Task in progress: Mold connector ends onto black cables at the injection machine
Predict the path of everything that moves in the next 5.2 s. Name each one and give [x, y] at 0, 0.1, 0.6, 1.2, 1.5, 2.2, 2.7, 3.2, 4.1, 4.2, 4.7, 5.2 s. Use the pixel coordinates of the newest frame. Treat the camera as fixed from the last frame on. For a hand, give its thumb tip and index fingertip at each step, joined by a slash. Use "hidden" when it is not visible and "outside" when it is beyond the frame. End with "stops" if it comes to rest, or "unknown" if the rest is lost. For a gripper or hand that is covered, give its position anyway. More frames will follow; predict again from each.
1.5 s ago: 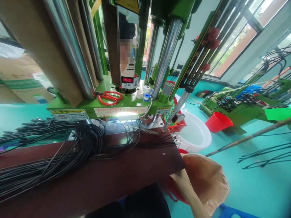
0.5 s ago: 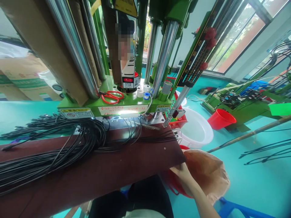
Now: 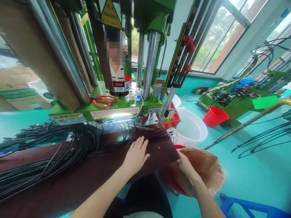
bunch of black cables with metal plugs: [155, 139] [152, 142] [150, 138] [134, 189] [141, 176] [135, 168] [133, 172] [142, 170] [135, 169] [137, 172] [138, 178] [136, 183]
slotted metal jig bar: [145, 128] [145, 128] [145, 128] [145, 128] [145, 128] [144, 128] [145, 137] [153, 138] [153, 139] [151, 139] [148, 141] [145, 140]
left hand: [146, 155]/[147, 143] [147, 145]/[146, 138] [145, 146]/[144, 147] [137, 210]/[138, 205] [148, 165]/[149, 173] [141, 153]/[141, 155] [141, 151]/[136, 158] [156, 152]/[151, 155] [142, 143]/[142, 147] [147, 147]/[144, 150] [152, 154]/[147, 159] [150, 154]/[145, 158]
right hand: [178, 160]/[172, 152] [183, 159]/[178, 151] [161, 156]/[154, 150] [127, 190]/[113, 195] [140, 151]/[130, 145] [145, 133]/[142, 129] [154, 147]/[152, 146] [160, 146]/[155, 148] [159, 148]/[154, 143] [158, 149]/[153, 144] [156, 151]/[151, 146] [153, 152]/[149, 146]

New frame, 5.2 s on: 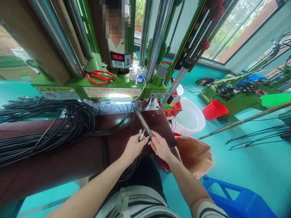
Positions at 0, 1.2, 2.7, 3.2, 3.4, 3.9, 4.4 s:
slotted metal jig bar: [145, 125] [146, 126] [142, 127] [141, 129] stops
left hand: [148, 138]/[144, 142] [146, 135]/[143, 142] [141, 133]/[137, 136] [140, 133]/[136, 136] [133, 128]/[134, 129] [135, 130]/[133, 135] [135, 129]/[133, 134]

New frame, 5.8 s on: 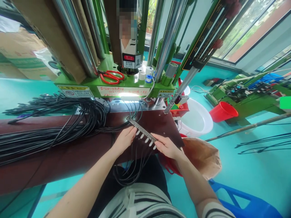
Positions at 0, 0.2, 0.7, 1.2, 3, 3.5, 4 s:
bunch of black cables with metal plugs: [134, 163] [134, 164] [135, 163] [134, 163] [136, 140] stops
slotted metal jig bar: [143, 131] [144, 132] [145, 131] [144, 130] [152, 124] [145, 121] [145, 121]
bunch of black cables with molded ends: [132, 113] [132, 113] [132, 113] [132, 113] [132, 113] [124, 105] [123, 105]
left hand: [139, 127]/[134, 135] [139, 127]/[134, 135] [137, 130]/[133, 138] [139, 127]/[136, 135] [131, 115]/[128, 111] [127, 106]/[126, 105] [130, 107]/[128, 106]
right hand: [156, 142]/[151, 134] [156, 142]/[151, 134] [158, 140]/[152, 133] [158, 140]/[154, 133] [160, 120]/[157, 121] unknown

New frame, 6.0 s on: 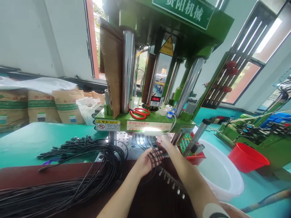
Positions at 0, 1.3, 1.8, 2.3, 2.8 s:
bunch of black cables with metal plugs: [161, 197] [161, 197] [161, 197] [159, 206] [153, 191]
slotted metal jig bar: [172, 179] [172, 179] [172, 179] [176, 183] [160, 168]
bunch of black cables with molded ends: [155, 159] [63, 160] [80, 147] hidden hidden
slotted metal jig bar: hidden [166, 157] [171, 165] [171, 166] hidden
left hand: [152, 147]/[157, 149] [58, 142]/[59, 153] [87, 140]/[76, 147] outside outside

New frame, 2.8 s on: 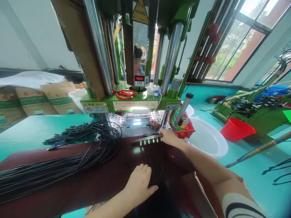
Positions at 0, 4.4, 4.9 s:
bunch of black cables with metal plugs: [149, 159] [143, 141] [143, 138]
left hand: [156, 185]/[151, 178] [137, 120]/[139, 121] [129, 120]/[129, 116]
right hand: [165, 138]/[160, 136] [139, 116]/[138, 118] [143, 116]/[142, 116]

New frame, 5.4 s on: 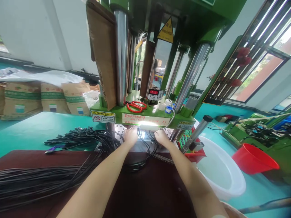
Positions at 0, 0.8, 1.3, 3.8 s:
bunch of black cables with metal plugs: [145, 154] [145, 156] [145, 156] [140, 148]
left hand: [133, 134]/[137, 130] [138, 132]/[140, 130] [147, 134]/[144, 132] [130, 174]/[135, 170]
right hand: [156, 133]/[152, 134] [153, 134]/[147, 133] [148, 133]/[146, 133] [154, 154]/[149, 152]

